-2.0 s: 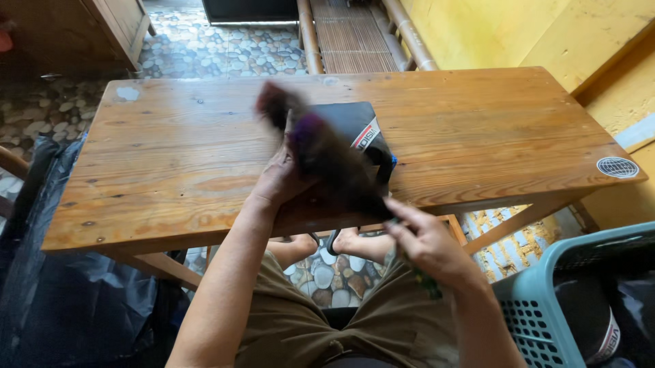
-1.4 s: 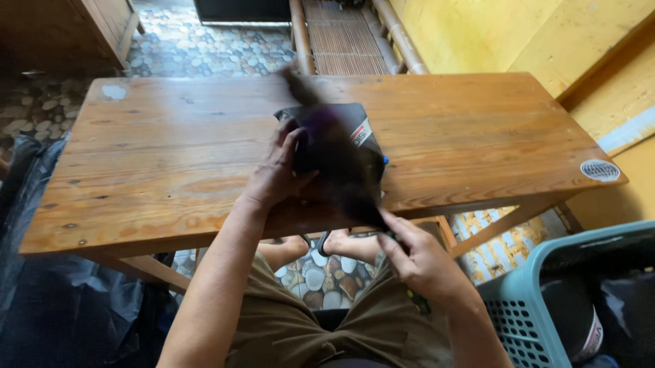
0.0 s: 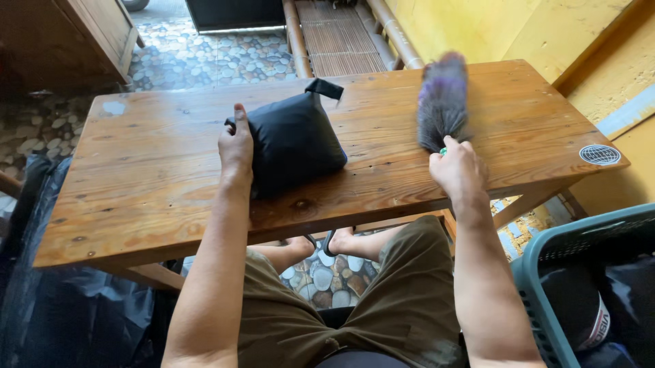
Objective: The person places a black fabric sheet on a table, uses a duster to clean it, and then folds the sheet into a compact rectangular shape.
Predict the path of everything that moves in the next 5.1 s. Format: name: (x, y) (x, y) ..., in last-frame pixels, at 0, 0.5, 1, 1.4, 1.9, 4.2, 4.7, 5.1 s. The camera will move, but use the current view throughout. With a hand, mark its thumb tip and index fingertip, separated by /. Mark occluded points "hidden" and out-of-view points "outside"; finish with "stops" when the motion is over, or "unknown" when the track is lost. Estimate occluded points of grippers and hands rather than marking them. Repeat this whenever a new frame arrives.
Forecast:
black zip pouch with logo: (292, 141) (339, 171) (352, 167) (381, 165) (577, 190) hidden hidden hidden
left hand: (240, 109)/(250, 134) (296, 128)/(302, 148) (305, 128)/(309, 152) (338, 139)/(334, 142) (552, 246)/(572, 216) (230, 212)/(219, 207) (176, 232)/(169, 224) (69, 356)/(66, 366)
right hand: (440, 160)/(445, 143) (385, 145)/(392, 109) (388, 131)/(385, 146) (418, 127)/(409, 141) (654, 159)/(570, 175) unknown

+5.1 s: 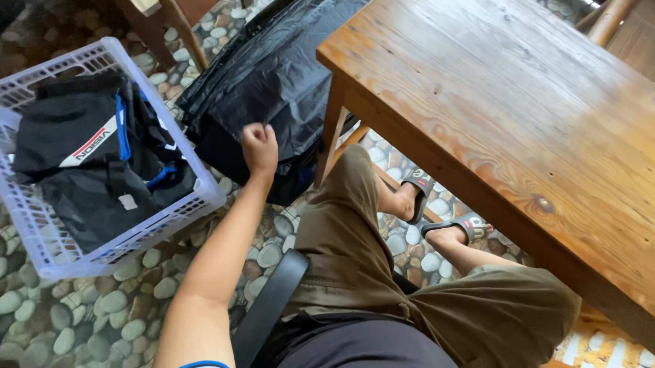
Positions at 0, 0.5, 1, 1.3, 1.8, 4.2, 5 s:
black fabric sheet: (274, 82) (274, 82) (274, 94) (284, 82) (278, 76) (508, 95) outside
left hand: (271, 127)/(265, 131) (271, 159)/(276, 175) (277, 149)/(274, 167) (272, 134)/(272, 143) (274, 124)/(262, 123) (320, 29)/(333, 25) (545, 20)/outside

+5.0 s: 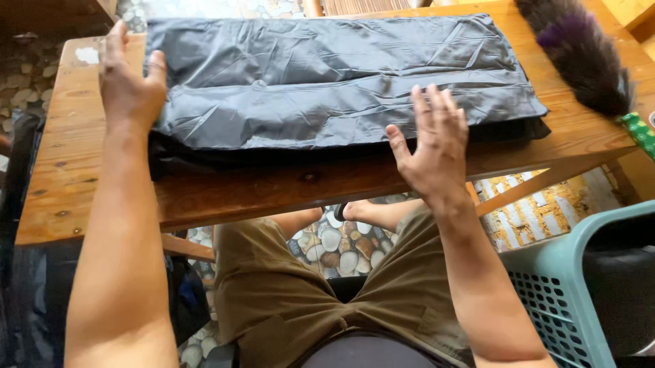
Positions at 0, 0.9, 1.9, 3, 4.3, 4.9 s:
feather duster with green handle: (585, 61) (584, 58) (192, 183) (315, 132) (601, 19) (601, 19)
black fabric sheet: (338, 90) (331, 101) (331, 101) (331, 101) (347, 100) (347, 106)
left hand: (166, 65)/(140, 37) (164, 122)/(164, 115) (182, 137)/(160, 113) (188, 134)/(172, 112) (192, 85)/(161, 105) (178, 90)/(185, 100)
right hand: (391, 138)/(410, 104) (616, 145)/(645, 135) (296, 219)/(275, 181) (355, 232)/(352, 199) (492, 70)/(507, 83) (506, 82)/(501, 82)

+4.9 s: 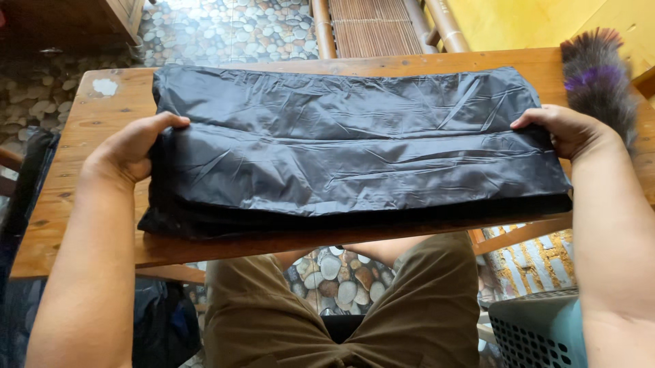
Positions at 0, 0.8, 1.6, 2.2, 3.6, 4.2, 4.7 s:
feather duster with green handle: (601, 92) (601, 92) (486, 115) (470, 123) (610, 112) stops
black fabric sheet: (353, 148) (332, 127) (346, 147) (346, 147) (347, 153) (327, 89) (341, 167)
left hand: (189, 126)/(195, 133) (142, 151)/(172, 147) (192, 183)/(169, 153) (193, 181)/(177, 155) (187, 118)/(183, 123) (129, 66)/(107, 44) (153, 189)/(181, 187)
right hand: (513, 131)/(507, 130) (557, 114)/(534, 111) (467, 167)/(479, 157) (497, 192)/(495, 172) (502, 112)/(497, 116) (537, 82)/(539, 47) (526, 180)/(510, 161)

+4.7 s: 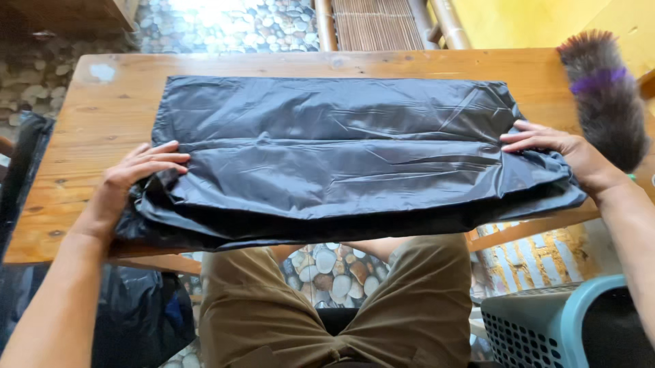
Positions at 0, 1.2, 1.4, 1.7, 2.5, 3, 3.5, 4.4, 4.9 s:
feather duster with green handle: (607, 107) (607, 107) (607, 107) (607, 107) (607, 107) (605, 98) (460, 115) (570, 106) (590, 105)
black fabric sheet: (343, 158) (335, 122) (343, 126) (323, 126) (326, 120) (320, 122) stops
left hand: (155, 174)/(183, 173) (185, 129)/(170, 141) (189, 130)/(131, 100) (247, 120)/(240, 88) (236, 124)/(216, 99) (225, 118)/(210, 103) (198, 100)/(185, 92) (212, 115)/(188, 103) (210, 116)/(187, 104)
right hand: (525, 176)/(510, 157) (454, 115)/(471, 74) (377, 139)/(376, 106) (373, 138)/(370, 111) (461, 108)/(466, 90) (576, 142)/(629, 125) (433, 185)/(464, 165) (575, 160)/(577, 154) (492, 96)/(505, 67)

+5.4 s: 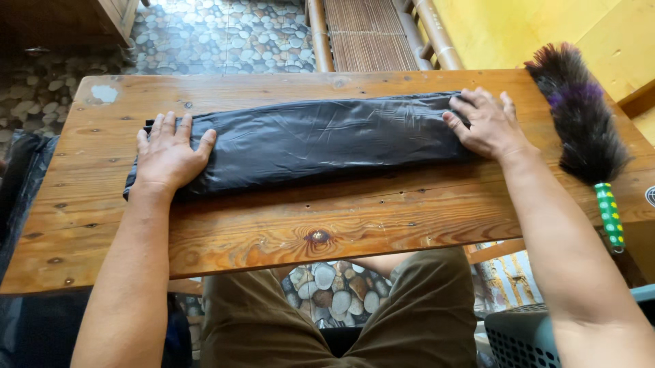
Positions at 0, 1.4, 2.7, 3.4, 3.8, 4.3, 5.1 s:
feather duster with green handle: (583, 125) (583, 125) (576, 118) (529, 131) (289, 221) (213, 252) (298, 213)
black fabric sheet: (317, 141) (329, 170) (338, 132) stops
left hand: (215, 133)/(189, 124) (276, 151)/(257, 140) (191, 182)/(167, 152) (188, 177)/(155, 150) (180, 174)/(147, 146) (176, 169)/(151, 139) (183, 170)/(168, 150)
right hand: (444, 118)/(445, 108) (400, 150)/(412, 131) (553, 174)/(583, 170) (494, 198)/(492, 201) (325, 289)/(316, 288) (288, 302)/(276, 278) (362, 271)/(346, 279)

